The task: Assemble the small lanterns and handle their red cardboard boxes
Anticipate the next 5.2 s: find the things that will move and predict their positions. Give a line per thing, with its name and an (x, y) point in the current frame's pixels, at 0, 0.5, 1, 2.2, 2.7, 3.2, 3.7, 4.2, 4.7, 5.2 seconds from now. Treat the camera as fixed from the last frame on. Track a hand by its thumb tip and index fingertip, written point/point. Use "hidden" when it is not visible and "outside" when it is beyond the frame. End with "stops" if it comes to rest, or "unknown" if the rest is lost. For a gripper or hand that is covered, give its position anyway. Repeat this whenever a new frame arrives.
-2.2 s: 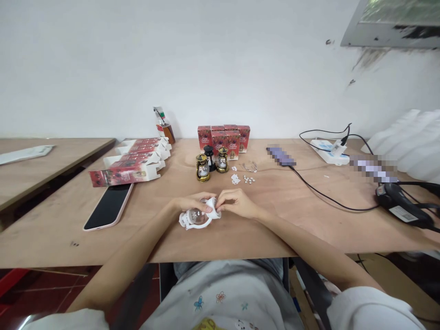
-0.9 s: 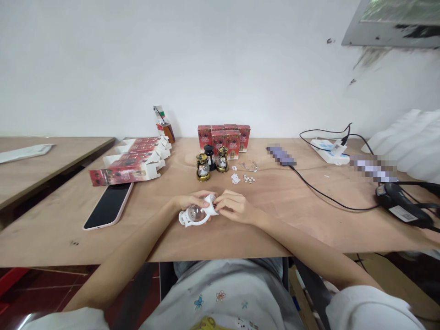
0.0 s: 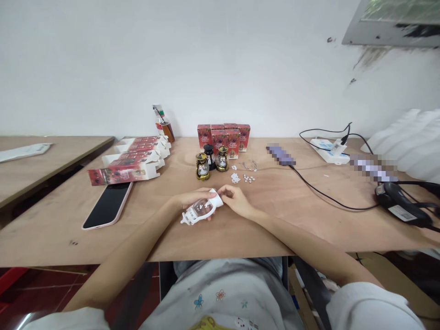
white mini lantern: (201, 208) (204, 204) (203, 203) (205, 203) (205, 203) (206, 204) (206, 204) (205, 203) (205, 196) (203, 199)
left hand: (218, 196)/(216, 200) (218, 186)/(219, 203) (219, 188)/(221, 205) (218, 186)/(221, 203) (219, 186)/(221, 204) (220, 186)/(221, 204) (219, 187)/(221, 204) (218, 186)/(223, 200) (214, 179)/(221, 186) unknown
right hand: (221, 197)/(217, 196) (222, 194)/(220, 193) (217, 194)/(221, 198) (229, 185)/(230, 184) (260, 165)/(262, 171) (247, 167)/(251, 170) (245, 173)/(246, 166) (245, 171)/(247, 166) (229, 189)/(223, 181) (213, 210)/(208, 194)

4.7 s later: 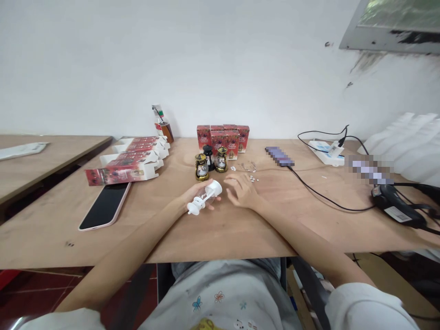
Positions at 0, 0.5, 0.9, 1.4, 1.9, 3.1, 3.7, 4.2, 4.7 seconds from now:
white mini lantern: (204, 197) (202, 200) (210, 192) (215, 186) (213, 185) (220, 168) stops
right hand: (228, 190)/(222, 182) (212, 211)/(207, 195) (214, 201)/(220, 189) (217, 194)/(224, 186) (227, 185)/(226, 187) (229, 171)/(228, 173) (231, 169)/(230, 170) (239, 165)/(237, 159) (235, 146)/(231, 132)

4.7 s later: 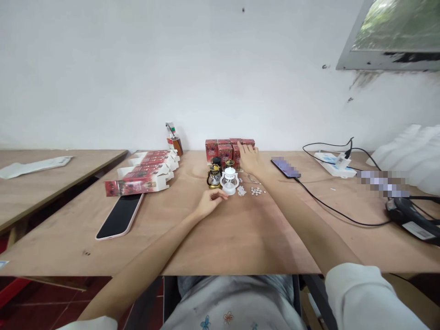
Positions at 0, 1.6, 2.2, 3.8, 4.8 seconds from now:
red cardboard lantern box: (238, 156) (228, 183) (226, 188) (226, 185) (211, 172)
left hand: (222, 199)/(226, 197) (217, 190)/(214, 180) (213, 185)/(214, 182) (214, 187)/(211, 178) (198, 175)/(209, 177)
right hand: (242, 158)/(238, 145) (245, 188)/(247, 178) (254, 184)/(251, 175) (245, 186)/(245, 188) unknown

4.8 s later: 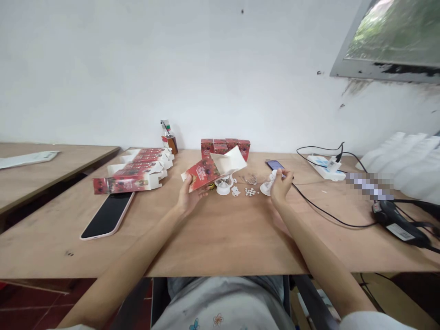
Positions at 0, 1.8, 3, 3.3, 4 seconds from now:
red cardboard lantern box: (206, 172) (231, 198) (251, 183) (251, 186) (248, 180)
left hand: (192, 175)/(203, 177) (219, 195)/(216, 194) (208, 186)/(219, 198) (213, 191)/(220, 197) (227, 211)/(224, 209)

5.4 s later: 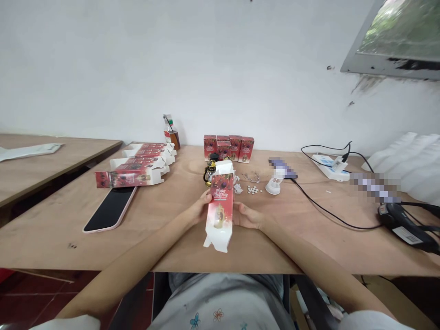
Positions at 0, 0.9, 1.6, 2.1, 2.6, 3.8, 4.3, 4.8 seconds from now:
red cardboard lantern box: (221, 204) (223, 204) (199, 165) (118, 160) (116, 173) (97, 195) (110, 193) hidden
left hand: (213, 198)/(227, 191) (218, 196)/(228, 196) (198, 170)/(192, 168) (127, 162)/(102, 171) (96, 172)/(64, 182) (109, 173)/(77, 162) (102, 184)/(98, 170) unknown
right hand: (240, 207)/(221, 209) (228, 210)/(223, 201) (238, 191)/(230, 196) (229, 197)/(226, 202) (243, 190)/(242, 192) (269, 181)/(276, 167) stops

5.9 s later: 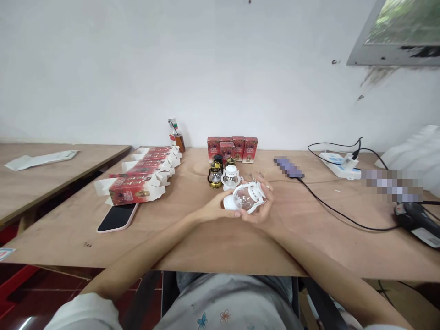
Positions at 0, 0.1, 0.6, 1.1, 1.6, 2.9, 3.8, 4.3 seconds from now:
white mini lantern: (244, 198) (241, 198) (233, 195) (230, 195) (228, 192) (232, 201) (231, 197) (232, 197)
left hand: (241, 218)/(245, 194) (240, 218)/(244, 203) (231, 209)/(227, 194) (225, 205)/(224, 195) (221, 203)/(220, 198) (226, 210)/(226, 203) (225, 208)/(227, 198) (228, 209)/(227, 198)
right hand: (237, 206)/(258, 182) (238, 209)/(254, 184) (231, 207)/(231, 190) (242, 197)/(241, 197) (237, 200)/(238, 204) (236, 197)/(237, 191) (247, 193)/(242, 189) (275, 175)/(274, 172)

